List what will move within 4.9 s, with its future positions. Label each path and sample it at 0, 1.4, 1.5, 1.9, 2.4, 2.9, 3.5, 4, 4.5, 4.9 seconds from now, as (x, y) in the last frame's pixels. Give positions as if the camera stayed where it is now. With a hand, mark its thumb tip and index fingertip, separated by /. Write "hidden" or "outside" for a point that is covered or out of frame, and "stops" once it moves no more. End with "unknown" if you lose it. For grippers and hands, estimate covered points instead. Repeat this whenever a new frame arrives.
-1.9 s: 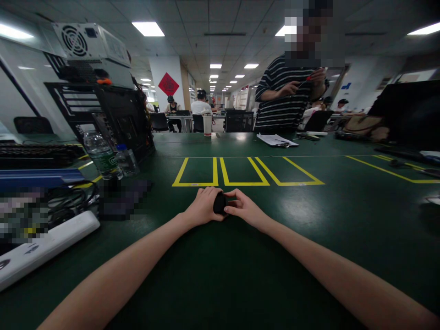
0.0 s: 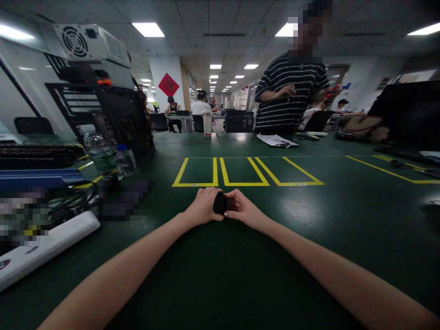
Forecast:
right hand: (226, 215)/(225, 199) (227, 209)/(226, 199) (227, 206)/(226, 197) (227, 210)/(227, 198) (226, 206)/(225, 197) stops

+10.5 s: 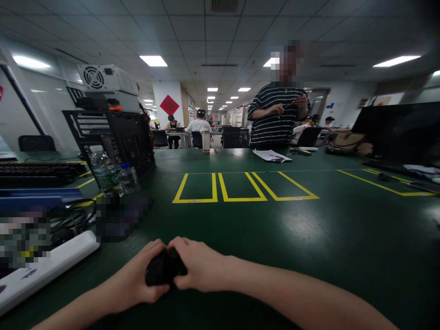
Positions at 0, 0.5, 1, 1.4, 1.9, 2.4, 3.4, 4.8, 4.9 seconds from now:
black computer mouse: (164, 268) (53, 309) (141, 256) (214, 218) (214, 223) (214, 225) stops
right hand: (176, 288)/(169, 254) outside/(77, 288) (147, 262)/(150, 244) (221, 221)/(216, 212) (222, 226)/(219, 219) (223, 227)/(219, 218) (223, 231)/(221, 221) (222, 224)/(220, 221) (222, 225)/(219, 219)

